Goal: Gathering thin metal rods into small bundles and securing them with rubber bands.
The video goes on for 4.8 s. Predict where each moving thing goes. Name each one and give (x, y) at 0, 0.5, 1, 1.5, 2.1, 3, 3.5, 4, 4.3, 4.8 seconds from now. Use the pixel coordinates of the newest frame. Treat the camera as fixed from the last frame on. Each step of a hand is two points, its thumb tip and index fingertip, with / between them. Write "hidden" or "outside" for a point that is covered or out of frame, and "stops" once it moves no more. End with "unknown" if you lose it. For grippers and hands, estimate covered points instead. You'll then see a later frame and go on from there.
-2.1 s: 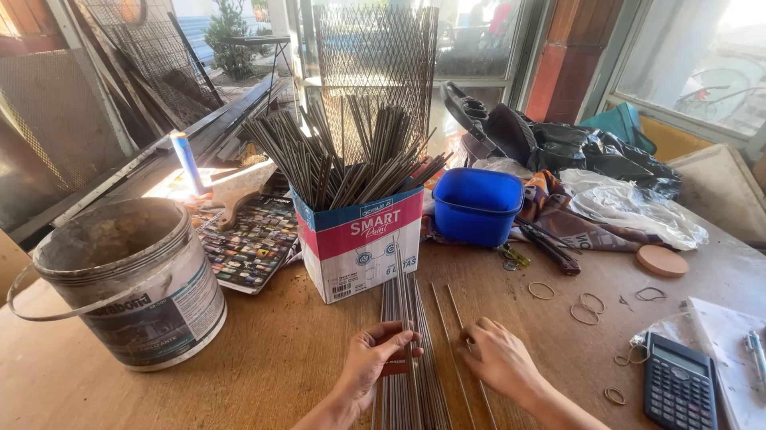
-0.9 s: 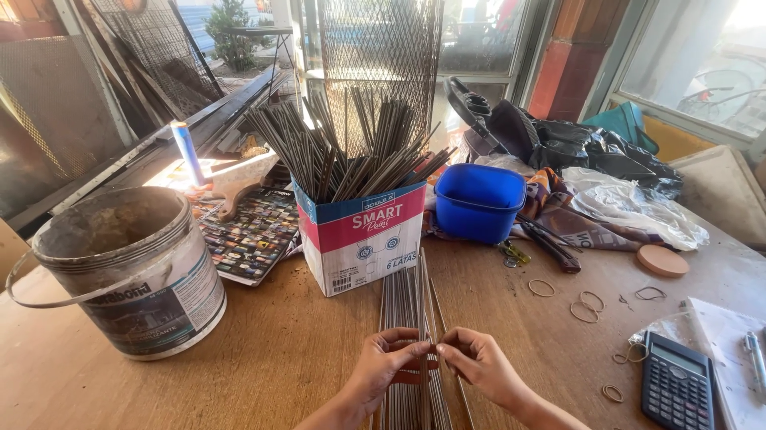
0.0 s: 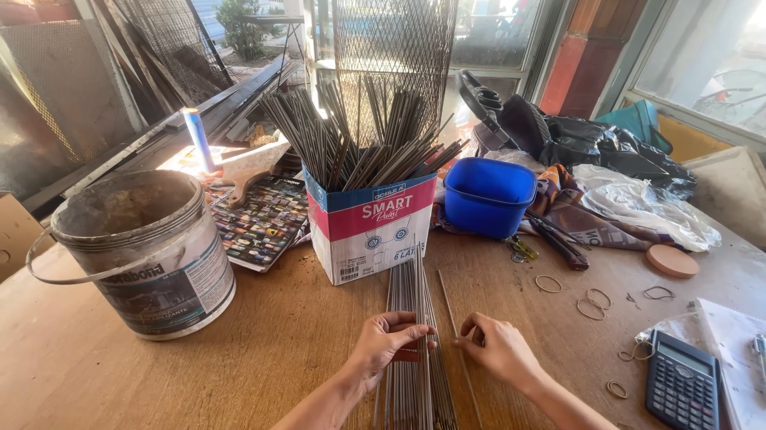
thin metal rod: (458, 342) (496, 337) (538, 320) (472, 314) (434, 337) hidden hidden hidden hidden hidden
thin metal rod: hidden hidden hidden hidden hidden (450, 339) (461, 334) (480, 326) (499, 334) (515, 342)
left hand: (423, 328)/(423, 318) (421, 326)/(421, 317) (422, 326)/(422, 319) (423, 331)/(422, 320) (432, 341)/(426, 328) (418, 324)/(416, 312) stops
right hand: (450, 341)/(463, 340) (487, 325)/(495, 323) (526, 327)/(537, 322) (476, 314)/(472, 306) (434, 345)/(434, 332) (449, 333)/(462, 307) (454, 334)/(464, 312) (473, 323)/(484, 326) (498, 347)/(503, 297) (511, 344)/(521, 342)

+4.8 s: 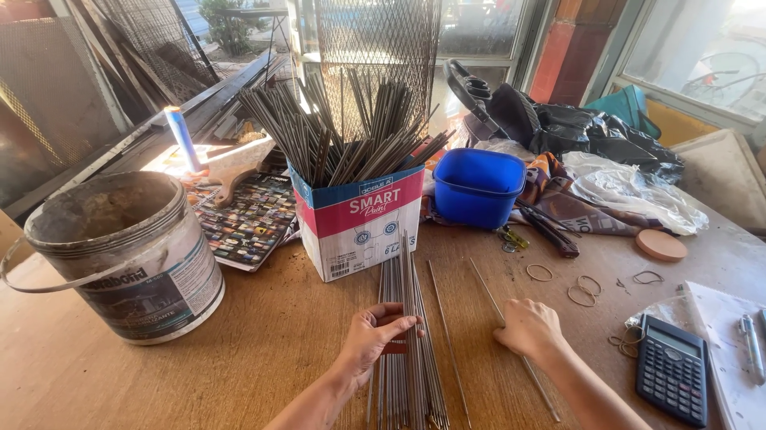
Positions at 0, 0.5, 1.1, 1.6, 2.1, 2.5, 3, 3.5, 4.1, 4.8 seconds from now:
thin metal rod: (507, 331) (449, 318) (424, 329) hidden hidden hidden hidden hidden hidden hidden
thin metal rod: (448, 334) (448, 334) (448, 334) (448, 334) (459, 333) (470, 337) (483, 333) (439, 335) (422, 336) hidden
right hand: (503, 333)/(514, 331) (455, 330)/(453, 327) (427, 342)/(426, 329) (438, 331)/(435, 320) (460, 327)/(468, 325) (466, 338)/(481, 344) (482, 334)/(486, 334) (438, 338)/(440, 338) (424, 341)/(424, 340) (455, 336)/(428, 322)

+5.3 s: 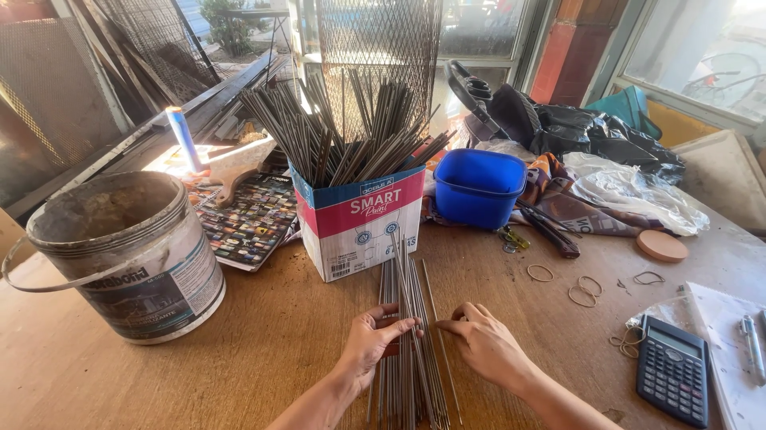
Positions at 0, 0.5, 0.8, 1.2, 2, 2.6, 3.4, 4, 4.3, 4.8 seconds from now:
thin metal rod: (440, 334) (464, 334) (486, 340) (468, 327) (422, 334) hidden hidden hidden hidden hidden
thin metal rod: hidden hidden hidden hidden hidden hidden (443, 336) (486, 330) (504, 332) (509, 329)
right hand: (451, 330)/(435, 323) (456, 331)/(473, 338) (485, 345)/(500, 347) (464, 330)/(465, 330) (421, 344)/(424, 342) (447, 329)/(431, 316) (431, 337)/(460, 332) (477, 329)/(490, 328) (498, 335)/(507, 329) (509, 336)/(515, 331)

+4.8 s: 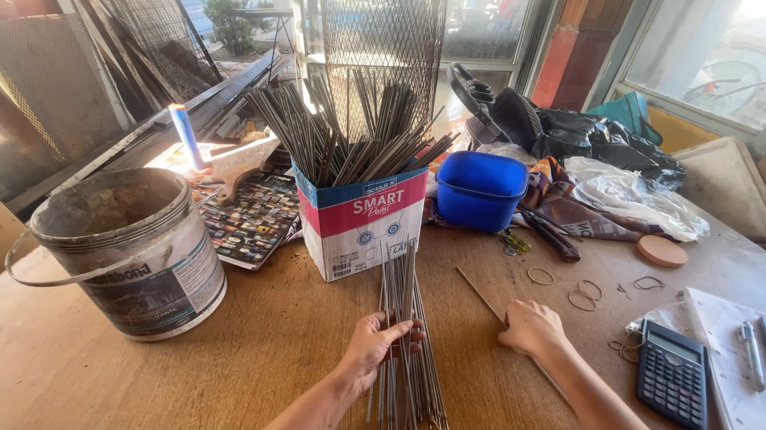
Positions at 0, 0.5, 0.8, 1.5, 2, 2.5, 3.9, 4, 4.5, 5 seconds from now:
bundle of thin metal rods: (399, 330) (396, 330) (397, 333) (398, 335) (390, 332) (391, 331) (398, 332) (400, 333) (392, 304) (480, 268)
thin metal rod: (510, 331) (492, 329) (450, 337) hidden hidden hidden hidden hidden hidden hidden
thin metal rod: hidden hidden hidden hidden (438, 337) (457, 337) (430, 330) (420, 333) hidden hidden
left hand: (407, 323)/(410, 317) (401, 320)/(407, 314) (413, 325)/(385, 315) (415, 332)/(389, 320) (401, 317)/(389, 310) (403, 318)/(388, 310) (405, 325)/(386, 319) (409, 324)/(387, 317) (397, 297)/(397, 302) (512, 263)/(501, 284)
right hand: (510, 337)/(516, 333) (493, 338)/(490, 335) (450, 343)/(447, 336) (438, 333)/(432, 327) (464, 331)/(440, 322) (446, 331)/(465, 329) (432, 346)/(428, 335) (419, 352)/(420, 341) (432, 333)/(425, 329) (462, 326)/(442, 307)

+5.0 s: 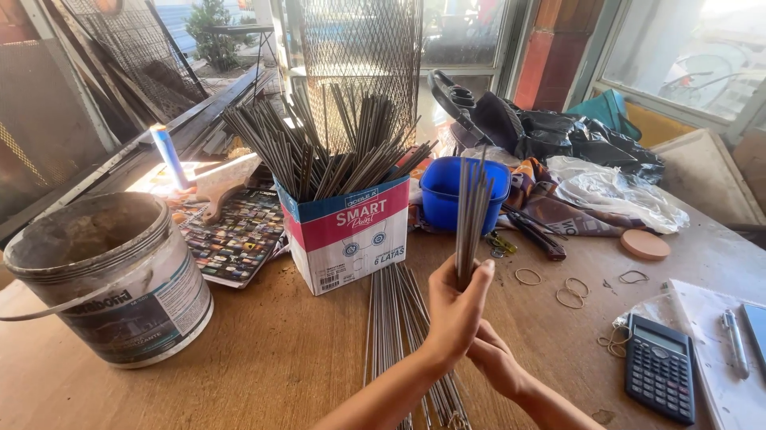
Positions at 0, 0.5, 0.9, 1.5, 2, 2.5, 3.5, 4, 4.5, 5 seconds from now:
bundle of thin metal rods: (464, 272) (502, 272) (492, 268) (511, 271) (513, 255) (506, 266) (364, 310) (370, 319) (380, 330) (378, 332)
tan rubber band: (457, 419) (457, 419) (457, 419) (457, 419) (457, 419) (457, 419) (451, 416) (454, 394) (449, 347) (468, 341)
left hand: (493, 266)/(483, 287) (537, 263)/(508, 285) (506, 227)/(500, 264) (521, 254)/(524, 265) (514, 252)/(519, 264) (510, 267)/(500, 298) (377, 309)/(365, 322) (386, 317)/(374, 333) (396, 329)/(382, 344) (396, 330)/(382, 345)
right hand: (451, 330)/(430, 313) (476, 305)/(471, 282) (471, 308)/(465, 300) (503, 323)/(501, 328) (555, 177)/(529, 177) (485, 189)/(530, 213) (441, 422)/(444, 416) (453, 402)/(453, 401) (451, 355)/(444, 346) (474, 339)/(462, 340)

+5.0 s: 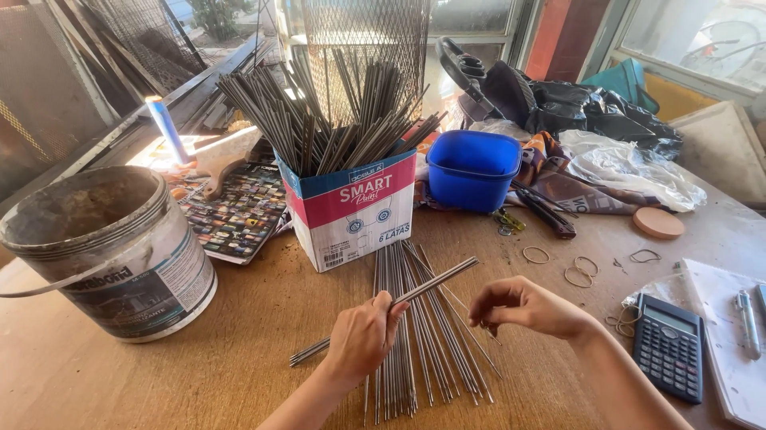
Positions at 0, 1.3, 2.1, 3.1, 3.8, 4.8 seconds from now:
bundle of thin metal rods: (385, 311) (383, 307) (392, 309) (406, 317) (406, 321) (401, 316)
tan rubber band: (478, 321) (535, 362) (458, 322) (443, 304) (440, 308) (447, 296)
left hand: (403, 308)/(388, 323) (401, 306)/(388, 319) (407, 308)/(393, 322) (404, 324)/(405, 326) (409, 320)/(403, 330) (407, 322)/(406, 324)
right hand: (484, 318)/(471, 319) (555, 368)/(538, 365) (461, 323)/(461, 311) (441, 303)/(449, 286) (446, 303)/(435, 306) (458, 299)/(446, 298)

